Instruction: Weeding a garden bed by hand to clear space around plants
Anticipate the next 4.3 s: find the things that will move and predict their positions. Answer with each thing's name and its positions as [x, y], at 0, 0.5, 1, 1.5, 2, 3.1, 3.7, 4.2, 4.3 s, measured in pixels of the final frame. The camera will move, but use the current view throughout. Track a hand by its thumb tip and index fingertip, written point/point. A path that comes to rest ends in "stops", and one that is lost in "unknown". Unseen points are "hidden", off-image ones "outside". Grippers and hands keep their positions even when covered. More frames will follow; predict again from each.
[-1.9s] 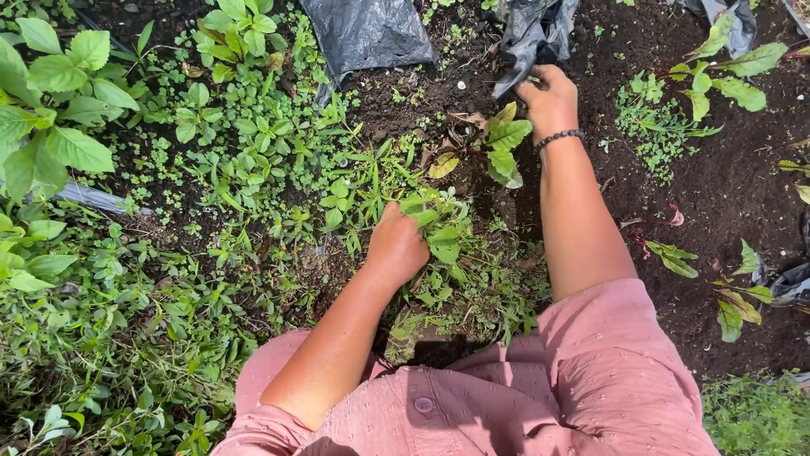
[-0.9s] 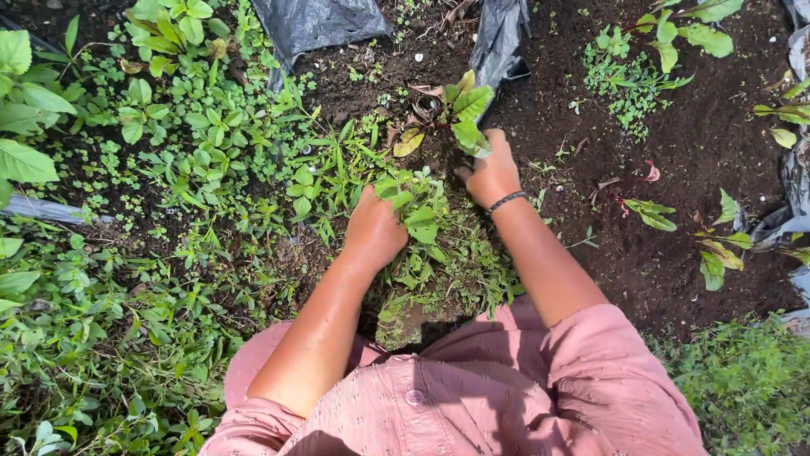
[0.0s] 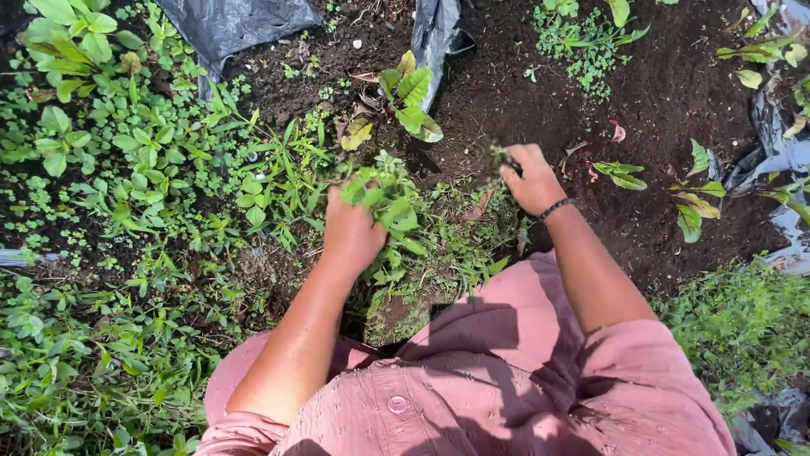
bunch of leafy weeds: [395, 213] [399, 209] [429, 217] [402, 210] [387, 205] [402, 198] [389, 200] [407, 206] [413, 209]
left hand: [383, 225]/[382, 204] [380, 227]/[380, 199] [415, 249]/[419, 199] [394, 215]/[369, 180] [374, 215]/[354, 170] [403, 208]/[401, 197] [403, 192]/[398, 177] [412, 223]/[390, 166] [420, 241]/[374, 167]
right hand: [503, 169]/[505, 151] [507, 191]/[513, 174] [437, 246]/[455, 198] [458, 175]/[464, 152] [410, 195]/[412, 171] [433, 214]/[440, 181] [402, 195]/[397, 170] [457, 221]/[446, 174] [446, 241]/[448, 173]

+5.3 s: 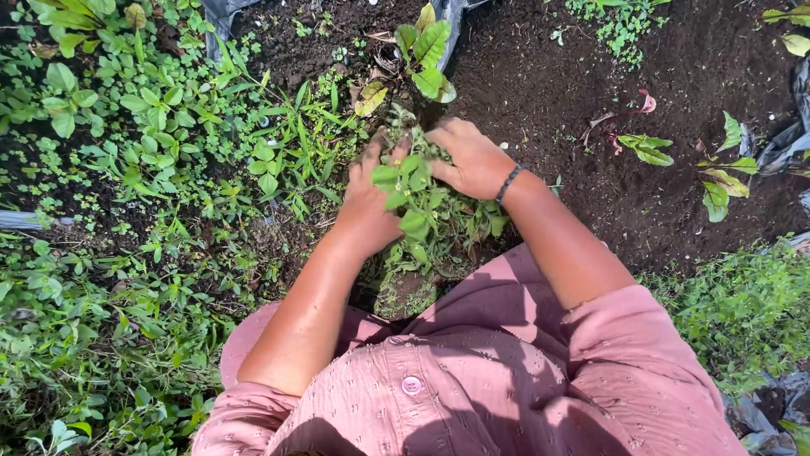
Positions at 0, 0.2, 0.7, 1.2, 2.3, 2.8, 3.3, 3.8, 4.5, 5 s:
bunch of leafy weeds: [423, 193] [429, 202] [429, 185] [423, 182] [424, 164] [426, 171] [422, 168] [421, 166] [424, 164] [421, 180]
left hand: [413, 217]/[408, 137] [407, 244]/[420, 169] [417, 214]/[406, 154] [391, 204]/[404, 149] [402, 191]/[390, 173] [397, 190]/[373, 147] [393, 189]/[384, 157] [393, 186]/[382, 153] [399, 187]/[389, 160] [421, 209]/[407, 163]
right hand: [426, 169]/[430, 139] [450, 238]/[462, 177] [458, 192]/[463, 129] [453, 216]/[453, 158] [512, 126]/[517, 105] [547, 151]/[553, 142] [585, 157]/[600, 153] [584, 147]/[599, 153] [488, 177]/[496, 155] [432, 161]/[428, 141]

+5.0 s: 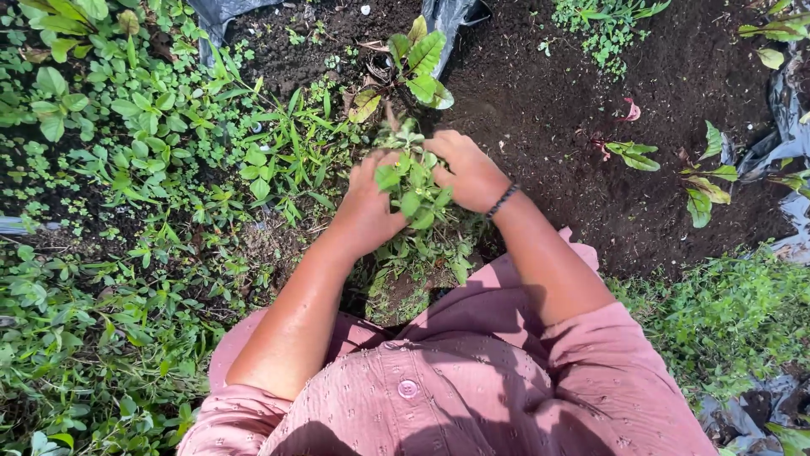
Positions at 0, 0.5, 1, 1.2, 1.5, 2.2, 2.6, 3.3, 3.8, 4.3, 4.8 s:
bunch of leafy weeds: [415, 184] [440, 189] [430, 196] [424, 215] [436, 195] [389, 177] [343, 147] [277, 129] [343, 152] [376, 164] [396, 169]
left hand: [415, 212]/[401, 167] [426, 220]/[421, 177] [409, 225]/[380, 147] [392, 221]/[401, 136] [394, 224]/[390, 156] [420, 187]/[389, 147] [335, 131]/[316, 107] [244, 125]/[244, 118] [313, 205]/[301, 132] [336, 209]/[339, 134] [351, 217]/[362, 160]
right hand: [426, 166]/[421, 146] [473, 200]/[475, 176] [435, 127]/[447, 122] [405, 179]/[397, 161] [452, 150]/[449, 125] [408, 203]/[401, 139] [444, 243]/[450, 193] [419, 221]/[404, 210] [410, 158]/[420, 134] [432, 222]/[426, 209] [444, 169]/[436, 137]

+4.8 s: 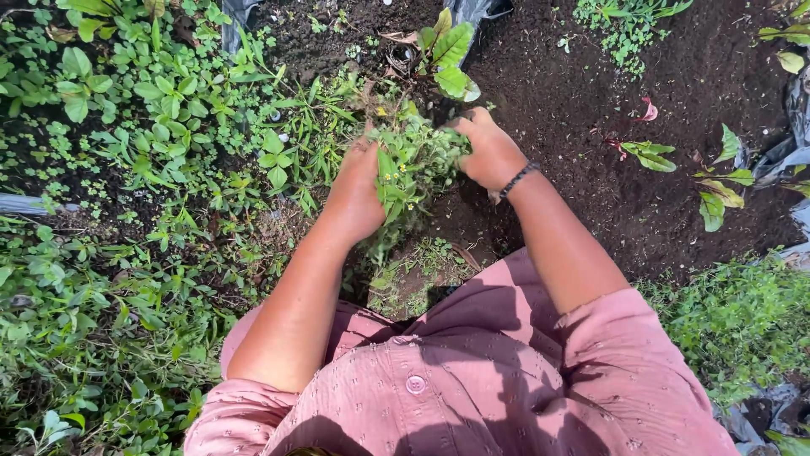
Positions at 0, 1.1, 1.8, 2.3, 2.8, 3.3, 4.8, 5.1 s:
bunch of leafy weeds: [413, 158] [438, 200] [507, 159] stops
tuft of narrow-leaved grass: [319, 127] [319, 127] [319, 127] [319, 127] [319, 127] [324, 136] [320, 149] [320, 143]
left hand: [367, 204]/[379, 147] [428, 245]/[442, 187] [329, 151]/[331, 122] [304, 138]/[305, 112] [298, 136]/[295, 109] [281, 129]/[277, 104] [276, 123]/[275, 102] [275, 123]/[275, 103]
right hand: [458, 161]/[451, 129] [426, 135]/[412, 126] [453, 173]/[441, 151] [407, 169]/[405, 151] [366, 144]/[363, 124] [363, 165]/[360, 139] [353, 193]/[347, 175] [350, 164]/[344, 148]

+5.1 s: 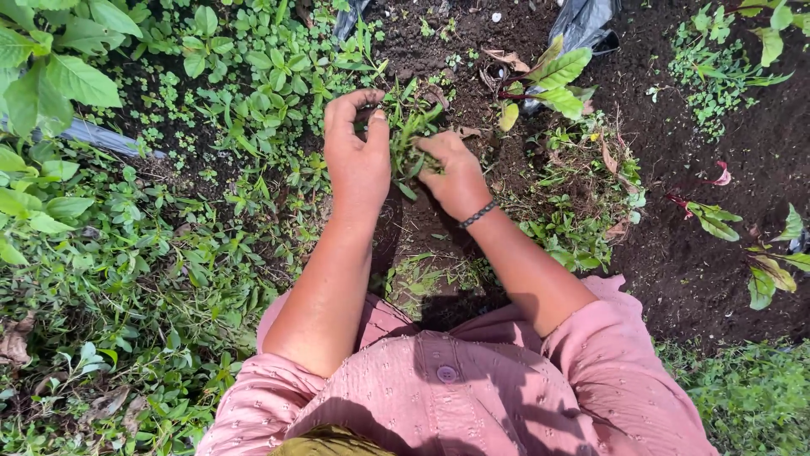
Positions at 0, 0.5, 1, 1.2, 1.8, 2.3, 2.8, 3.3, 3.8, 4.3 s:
tuft of narrow-leaved grass: [411, 142] [452, 147] [421, 129] [433, 136] [421, 122] [424, 119] [426, 132] [475, 104] [449, 108] [442, 112]
small sprig of grass blades: hidden hidden hidden hidden [391, 107] [396, 115] [395, 130] [391, 121] [372, 110] [368, 106]
left hand: [371, 114]/[377, 94] [372, 114]/[377, 95] [377, 116]/[383, 98] [372, 114]/[380, 94] [372, 113]/[375, 94] [390, 147]/[401, 130] [392, 142]/[388, 134] [394, 122]/[402, 114] [380, 114]/[385, 101] [374, 113]/[378, 98]
right hand: [418, 166]/[417, 149] [443, 156]/[443, 146] [415, 145]/[427, 126] [424, 148]/[427, 131] [424, 146]/[422, 127] [421, 145]/[433, 131] [404, 143]/[415, 143] [455, 114]/[459, 96] [452, 113]/[445, 87] [439, 119]/[442, 98]

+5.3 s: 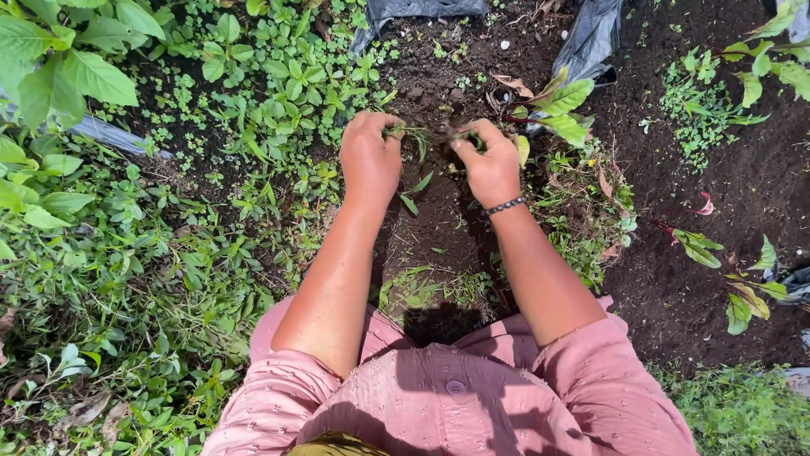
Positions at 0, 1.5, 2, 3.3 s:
tuft of narrow-leaved grass: [466, 137] [442, 143] [435, 147] [470, 175]
small sprig of grass blades: [402, 132] [384, 112] [383, 111] [374, 107]
left hand: [394, 134]/[399, 129] [380, 115]/[380, 110] [379, 115]/[379, 108] [375, 110]/[375, 102]
right hand: [455, 141]/[455, 132] [436, 163]/[442, 146] [421, 163]/[429, 155] [397, 202]/[382, 175]

